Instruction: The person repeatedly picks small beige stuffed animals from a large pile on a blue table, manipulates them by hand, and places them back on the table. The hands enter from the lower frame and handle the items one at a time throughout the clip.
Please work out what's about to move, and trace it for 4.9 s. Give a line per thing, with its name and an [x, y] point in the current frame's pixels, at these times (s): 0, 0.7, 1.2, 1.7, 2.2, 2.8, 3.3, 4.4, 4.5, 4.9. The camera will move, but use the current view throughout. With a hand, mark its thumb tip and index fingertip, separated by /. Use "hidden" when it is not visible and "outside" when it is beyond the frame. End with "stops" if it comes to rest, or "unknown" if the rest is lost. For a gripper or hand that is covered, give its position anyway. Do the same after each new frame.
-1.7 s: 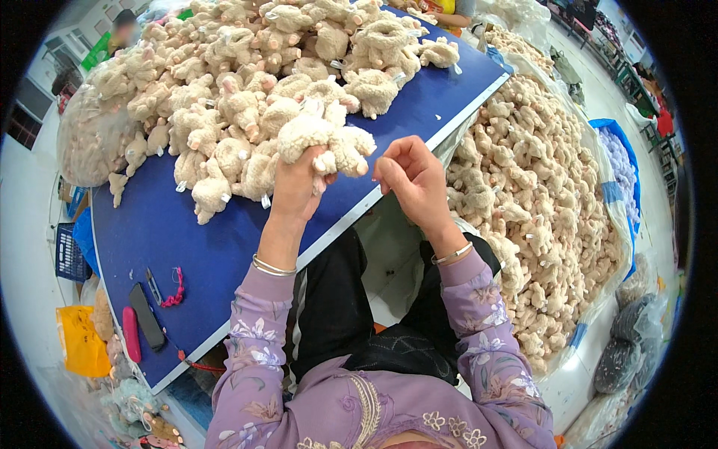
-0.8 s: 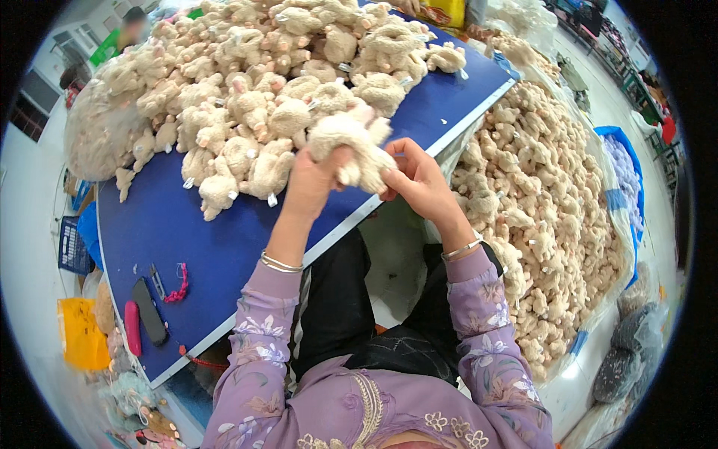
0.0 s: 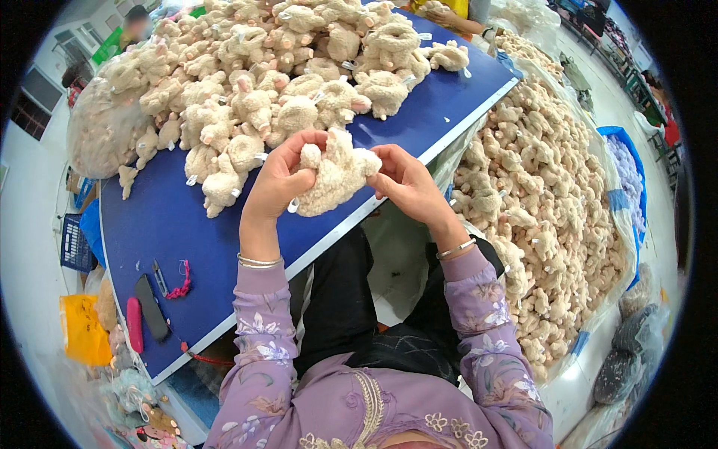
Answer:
beige plush toy: [333, 174] [357, 148] [330, 144] [324, 140] [327, 144] [582, 100] hidden hidden hidden hidden
beige plush toy: [294, 117] [294, 117] [294, 117] [294, 117] [294, 117] [294, 117] [292, 121] [359, 143] [347, 146] [338, 141]
left hand: [313, 173]/[326, 140] [344, 142]/[372, 139] [341, 146]/[341, 127] [341, 142]/[335, 127] [341, 137]/[342, 131] [329, 137]/[301, 108] [290, 132]/[281, 121] [347, 147]/[359, 153] [341, 147]/[351, 146] [334, 143]/[339, 130]
right hand: [367, 177]/[366, 162] [379, 185]/[377, 169] [372, 171]/[381, 162] [361, 169]/[366, 169] [367, 175]/[377, 168] [474, 125]/[438, 117] [387, 161]/[384, 161] [377, 187]/[359, 171] [379, 179]/[369, 159] [363, 176]/[370, 163]

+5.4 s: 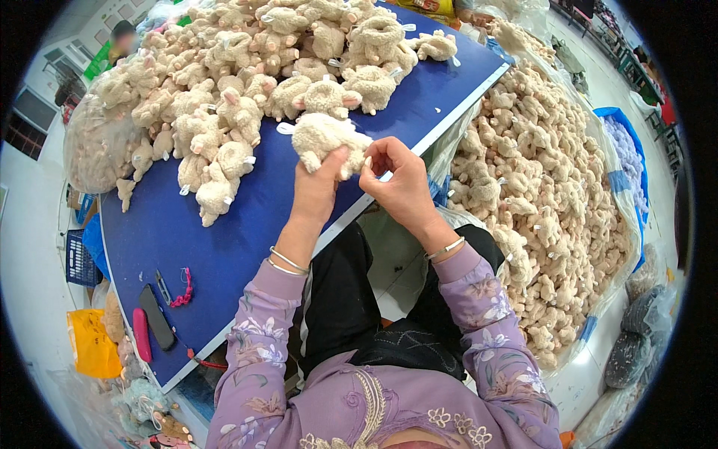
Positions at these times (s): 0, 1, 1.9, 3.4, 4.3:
left hand: [342, 147]/[340, 134] [328, 144]/[326, 127] [322, 139]/[337, 138] [349, 192]/[374, 182] [327, 141]/[332, 156]
right hand: [363, 169]/[369, 160] [370, 163]/[378, 153] [374, 152]/[373, 150] [597, 10]/[601, 13] [370, 120]/[376, 115]

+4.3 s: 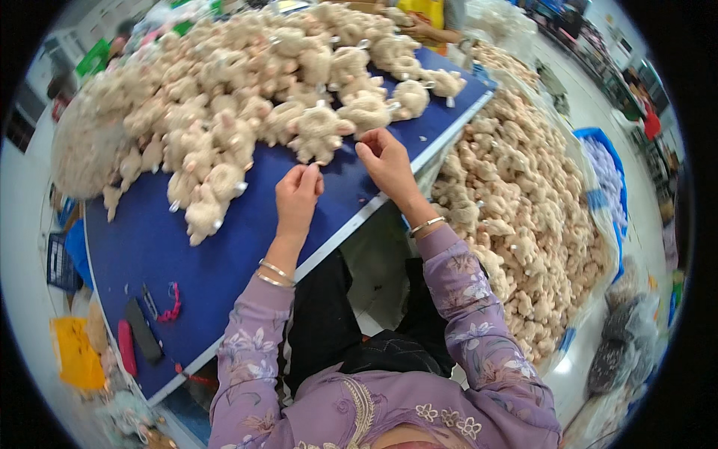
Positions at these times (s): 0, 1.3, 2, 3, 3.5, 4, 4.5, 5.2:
beige plush toy: [319, 132] [312, 162] [299, 157] [315, 169] [315, 168] [317, 169] [498, 68] hidden
beige plush toy: [224, 182] [224, 182] [224, 182] [224, 182] [224, 182] [224, 182] [224, 182] [303, 177]
left hand: [315, 166]/[319, 181] [314, 160]/[319, 155] [304, 157]/[308, 153] [322, 169]/[326, 172] [319, 167]/[325, 168] [319, 168]/[325, 170] [248, 152]/[249, 148] [281, 189]/[288, 171]
right hand: [357, 147]/[363, 142] [344, 176]/[347, 163] [341, 170]/[343, 172] [334, 199]/[336, 187] [354, 179]/[356, 173] [356, 173]/[354, 178] [501, 135]/[457, 96] [329, 193]/[322, 183]

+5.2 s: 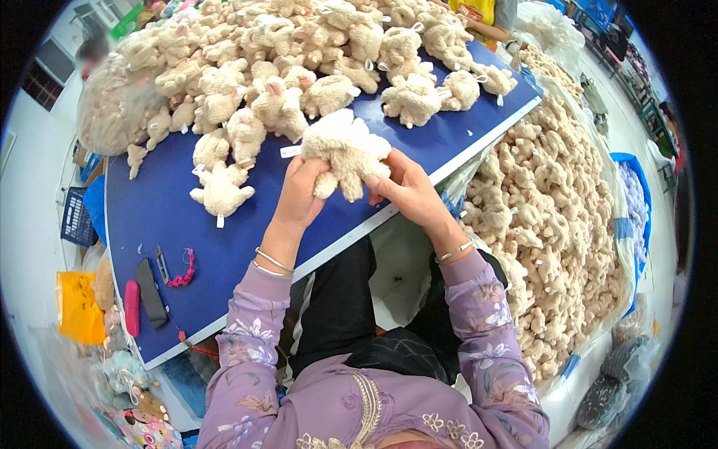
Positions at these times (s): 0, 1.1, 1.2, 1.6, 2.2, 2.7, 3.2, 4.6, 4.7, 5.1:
beige plush toy: [343, 153] [330, 149] [329, 149] [326, 147] [324, 148] [324, 150] [575, 125] hidden hidden hidden
beige plush toy: [221, 191] [221, 191] [221, 191] [221, 191] [221, 191] [221, 191] [222, 183] [346, 164] [356, 175] [363, 186]
left hand: [319, 163]/[328, 145] [338, 153]/[343, 137] [338, 153]/[346, 141] [336, 149]/[342, 144] [336, 147]/[336, 142] [339, 149]/[343, 146] [257, 175]/[236, 152] [321, 145]/[333, 144] [330, 150]/[342, 152] [337, 158]/[349, 160]
right hand: [370, 174]/[364, 162] [371, 177]/[374, 163] [371, 178]/[372, 165] [366, 177]/[375, 168] [356, 188]/[364, 176] [366, 173]/[375, 166] [534, 130]/[503, 113] [407, 148]/[400, 144] [396, 160]/[390, 148] [390, 177]/[390, 168]

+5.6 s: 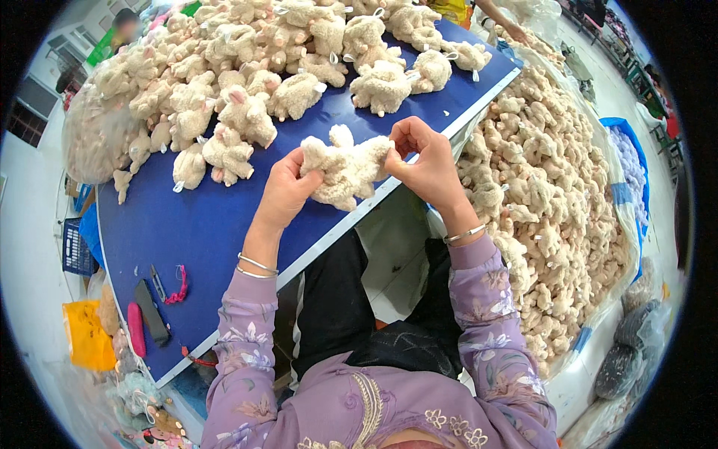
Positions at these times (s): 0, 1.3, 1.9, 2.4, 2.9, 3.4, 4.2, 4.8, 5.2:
beige plush toy: [346, 168] [324, 152] [336, 152] hidden hidden hidden hidden hidden hidden
beige plush toy: [228, 155] [228, 155] [228, 155] [220, 153] [320, 156] [360, 142] [312, 156] stops
left hand: [324, 174]/[328, 156] [309, 161]/[300, 159] [318, 159]/[299, 137] [237, 153]/[222, 143] [319, 159]/[327, 146] [345, 170]/[334, 144] [303, 154]/[326, 150] [304, 155]/[327, 161] [303, 154]/[329, 163]
right hand: [386, 150]/[391, 141] [371, 159]/[374, 154] [374, 149]/[368, 153] [369, 156]/[362, 151] [341, 167]/[338, 151] [368, 155]/[369, 140] [347, 167]/[353, 153] [353, 155]/[345, 152] [355, 153]/[345, 151]

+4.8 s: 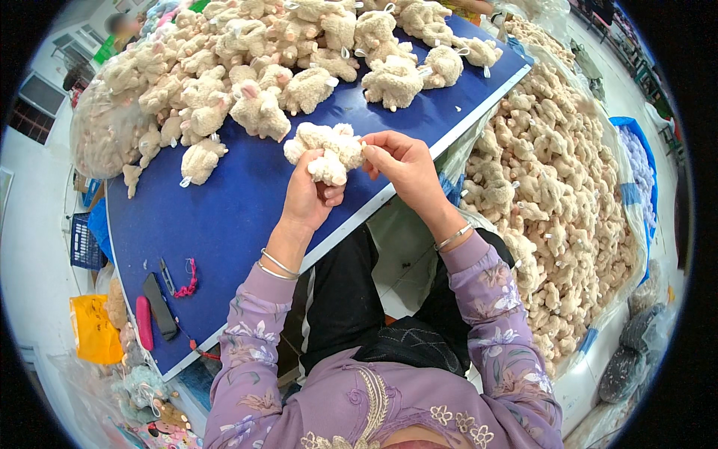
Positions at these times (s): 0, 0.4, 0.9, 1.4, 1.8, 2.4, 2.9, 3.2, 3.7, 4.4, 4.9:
beige plush toy: [325, 152] [327, 151] [324, 150] [322, 149] [321, 149] [327, 151] [325, 148] [310, 143] [312, 142] [337, 159] [333, 161]
left hand: [317, 149]/[340, 155] [316, 147]/[342, 157] [314, 148]/[336, 155] [312, 148]/[330, 155] [311, 148]/[331, 153] [318, 150]/[335, 157] [312, 146]/[332, 152] [303, 145]/[320, 136] [300, 141]/[318, 138] [327, 156]/[354, 168] [328, 159]/[354, 168]
right hand: [367, 149]/[358, 146] [369, 147]/[358, 145] [361, 157]/[355, 153] [370, 147]/[362, 155] [358, 162]/[355, 154] [360, 159]/[354, 161] [363, 151]/[357, 158] [345, 168]/[349, 163] [342, 179]/[358, 173] [364, 161]/[360, 145] [367, 162]/[352, 153]

